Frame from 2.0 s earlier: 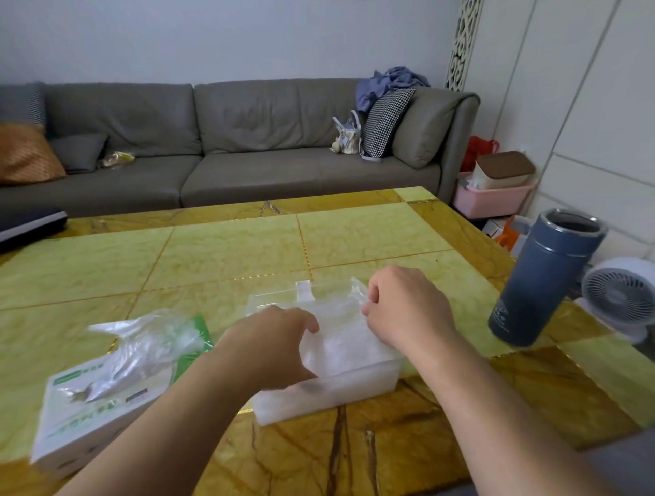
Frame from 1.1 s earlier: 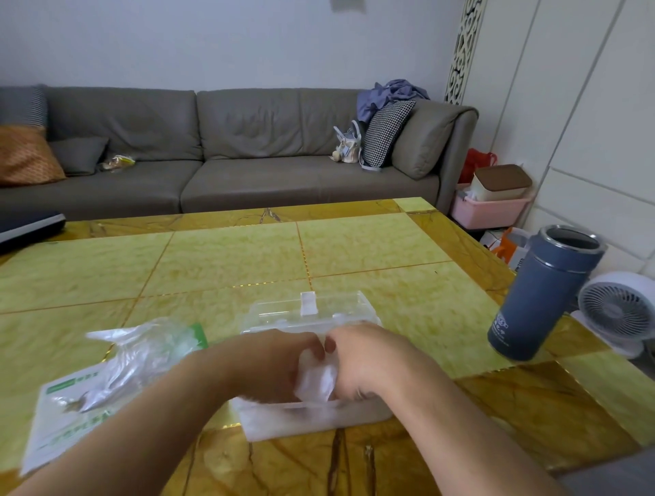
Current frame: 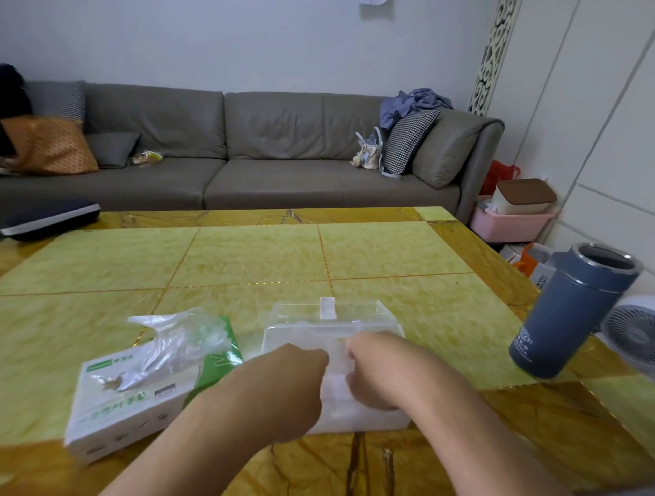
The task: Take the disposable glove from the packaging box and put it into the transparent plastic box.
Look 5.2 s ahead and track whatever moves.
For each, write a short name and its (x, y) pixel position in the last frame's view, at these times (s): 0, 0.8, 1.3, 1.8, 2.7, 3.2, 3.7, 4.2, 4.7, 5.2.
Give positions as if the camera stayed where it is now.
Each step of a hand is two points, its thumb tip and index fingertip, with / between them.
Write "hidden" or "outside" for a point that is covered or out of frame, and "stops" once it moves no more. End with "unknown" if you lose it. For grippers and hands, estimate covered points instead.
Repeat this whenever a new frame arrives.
clear disposable glove: (176, 344) (176, 332) (199, 331) (250, 343) (282, 344) (309, 346) (362, 356) (350, 370) (343, 373) (345, 374)
white and green glove packaging box: (152, 389) (152, 389) (172, 387) (140, 378) stops
left hand: (291, 383)/(323, 371) (179, 327)/(176, 333) (198, 404)/(186, 361) (224, 322)/(233, 332) (238, 337)/(241, 341) (235, 320)/(227, 291) (343, 372)/(349, 351) (345, 408)/(346, 373) (329, 374)/(337, 330) (320, 396)/(311, 370)
right hand: (368, 376)/(356, 373) (242, 353)/(238, 308) (256, 301)/(250, 309) (292, 304)/(298, 301) (363, 292)/(357, 296) (390, 290)/(382, 303) (408, 310)/(400, 319) (366, 339)/(353, 341) (357, 372)/(332, 334) (369, 391)/(376, 384)

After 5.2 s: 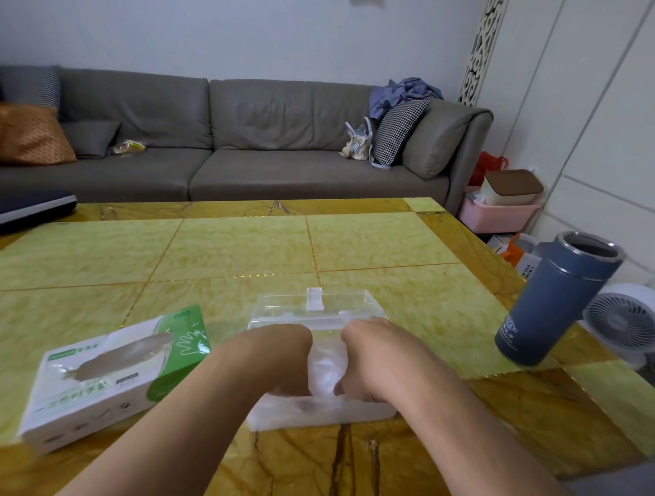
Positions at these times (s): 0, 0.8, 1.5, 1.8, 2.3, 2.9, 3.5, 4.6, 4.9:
clear disposable glove: (325, 368) (316, 372) (200, 377) (200, 377) (200, 377) (200, 377) (200, 377) hidden hidden
clear disposable glove: hidden hidden hidden hidden hidden (155, 364) (101, 312) (222, 362) (216, 359)
white and green glove packaging box: (117, 376) (117, 376) (117, 376) (117, 376) (117, 376) (138, 389) (138, 391) (126, 395) (126, 395)
left hand: (304, 389)/(296, 363) (286, 377)/(313, 343) (299, 388)/(298, 351) (145, 327)/(151, 336) (157, 355)/(171, 336) (142, 355)/(119, 388) (70, 297)/(86, 317) (227, 340)/(214, 294) (234, 349)/(220, 291)
right hand: (354, 383)/(361, 376) (344, 388)/(355, 377) (334, 344)/(337, 350) (308, 320)/(288, 306) (262, 349)/(235, 336) (200, 435)/(199, 395) (193, 423)/(175, 368) (240, 288)/(253, 317) (215, 295)/(240, 328)

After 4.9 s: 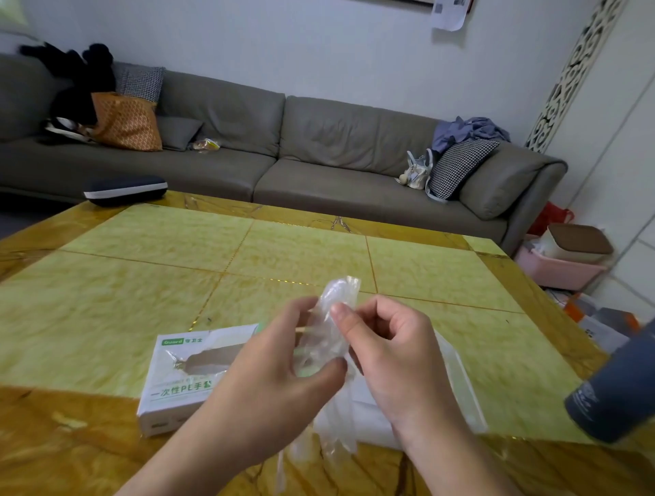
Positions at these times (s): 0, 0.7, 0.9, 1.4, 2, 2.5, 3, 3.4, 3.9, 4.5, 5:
clear disposable glove: (327, 363) (338, 373) (338, 396) (317, 382) (323, 381) (323, 366) (327, 391) (377, 363) (411, 377) (413, 381) (407, 378)
left hand: (349, 358)/(333, 300) (305, 316)/(332, 338) (361, 340)/(360, 362) (275, 318)/(292, 325) (296, 315)/(303, 330) (279, 299)/(295, 320) (305, 315)/(314, 334) (302, 296)/(315, 289) (393, 375)/(388, 362) (391, 404)/(386, 362) (412, 379)/(422, 374)
right hand: (334, 304)/(348, 339) (365, 287)/(358, 328) (340, 301)/(348, 340) (359, 320)/(366, 317) (369, 312)/(362, 335) (386, 305)/(372, 312) (359, 335)/(361, 334) (442, 319)/(442, 339) (436, 339)/(465, 367) (460, 365)/(462, 327) (393, 386)/(394, 346)

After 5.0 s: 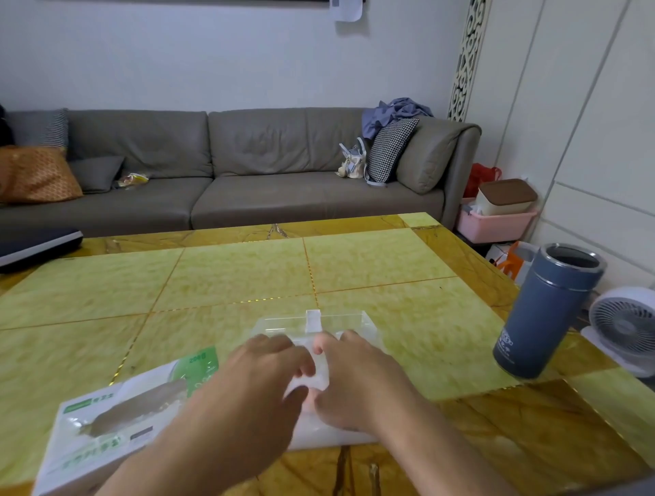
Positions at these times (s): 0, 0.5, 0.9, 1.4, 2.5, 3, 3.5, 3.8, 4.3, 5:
clear disposable glove: (315, 376) (288, 374) (299, 369) (301, 355) (315, 387) (315, 387) (315, 387) (315, 387) (315, 387) hidden
clear disposable glove: hidden hidden hidden hidden hidden hidden hidden (126, 399) (75, 337) (191, 362)
white and green glove packaging box: (128, 421) (128, 421) (128, 421) (128, 421) (128, 421) (128, 421) (124, 425) (126, 426) (123, 431) (51, 447)
left hand: (315, 378)/(324, 370) (303, 404)/(275, 433) (306, 423)/(313, 411) (305, 385)/(322, 374) (274, 398)/(291, 368) (140, 413)/(162, 395) (145, 417)/(140, 432) (120, 378)/(117, 380) (61, 334)/(78, 345) (169, 379)/(193, 357)
right hand: (311, 387)/(312, 345) (311, 398)/(309, 358) (316, 398)/(318, 363) (307, 410)/(316, 385) (328, 380)/(314, 363) (201, 441)/(175, 395) (181, 476)/(177, 441) (182, 468)/(177, 435) (185, 467)/(172, 431) (231, 328)/(227, 351)

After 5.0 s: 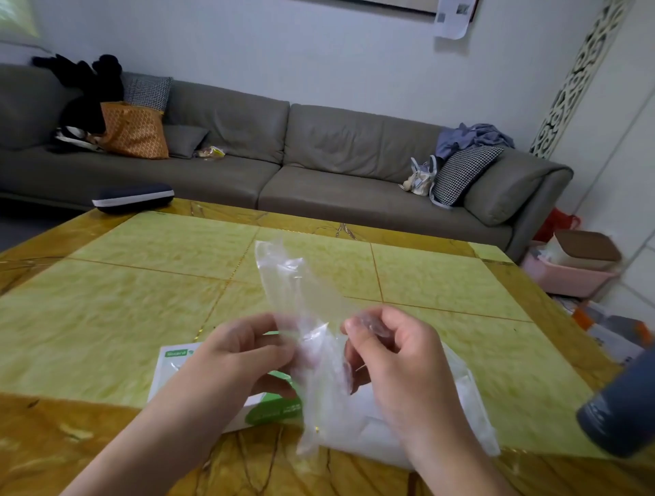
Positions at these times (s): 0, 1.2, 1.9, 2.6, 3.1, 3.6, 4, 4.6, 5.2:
clear disposable glove: (312, 343) (316, 405) (331, 408) (343, 397) (332, 369) (338, 368) (319, 407) (344, 381) (343, 376)
left hand: (286, 352)/(313, 338) (333, 359)/(342, 387) (310, 338)/(310, 355) (298, 342)/(299, 355) (277, 315)/(277, 318) (268, 307)/(278, 330) (299, 363)/(300, 373) (262, 306)/(274, 320) (322, 350)/(306, 369)
right hand: (355, 321)/(350, 342) (326, 334)/(337, 353) (343, 335)/(340, 358) (384, 314)/(368, 333) (366, 341)/(362, 346) (383, 335)/(371, 337) (352, 355)/(354, 348) (389, 329)/(382, 337) (392, 328)/(386, 337)

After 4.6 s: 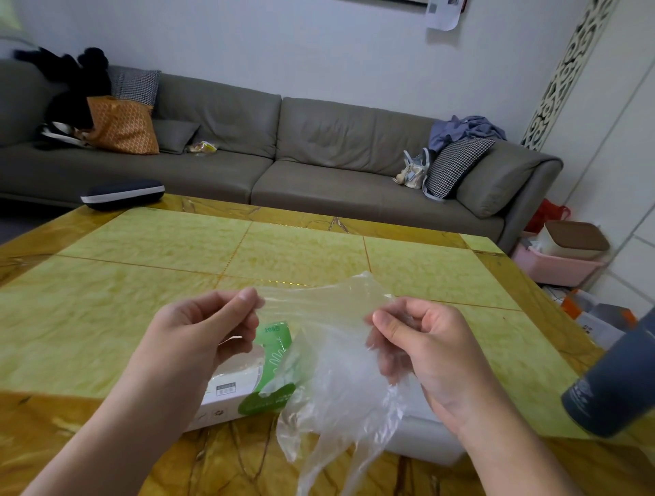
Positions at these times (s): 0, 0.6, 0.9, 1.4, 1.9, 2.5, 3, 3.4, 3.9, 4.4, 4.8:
clear disposable glove: (333, 368) (331, 363) (337, 356) (380, 360) (428, 383) (415, 391) (395, 401) (397, 403) (400, 402) (407, 391) (407, 391)
left hand: (251, 297)/(264, 311) (311, 339)/(296, 358) (289, 331)/(285, 338) (305, 299)/(306, 283) (413, 392)/(407, 352) (424, 423)/(396, 393) (360, 393)/(385, 371) (370, 391)/(398, 368) (356, 399)/(374, 341) (353, 390)/(399, 371) (229, 353)/(217, 377)
right hand: (378, 318)/(371, 326) (381, 317)/(375, 326) (396, 319)/(391, 334) (453, 345)/(449, 357) (471, 391)/(479, 398) (410, 376)/(431, 395) (417, 427)/(395, 384) (411, 429)/(387, 383) (426, 422)/(396, 367) (422, 385)/(399, 356) (309, 395)/(287, 347)

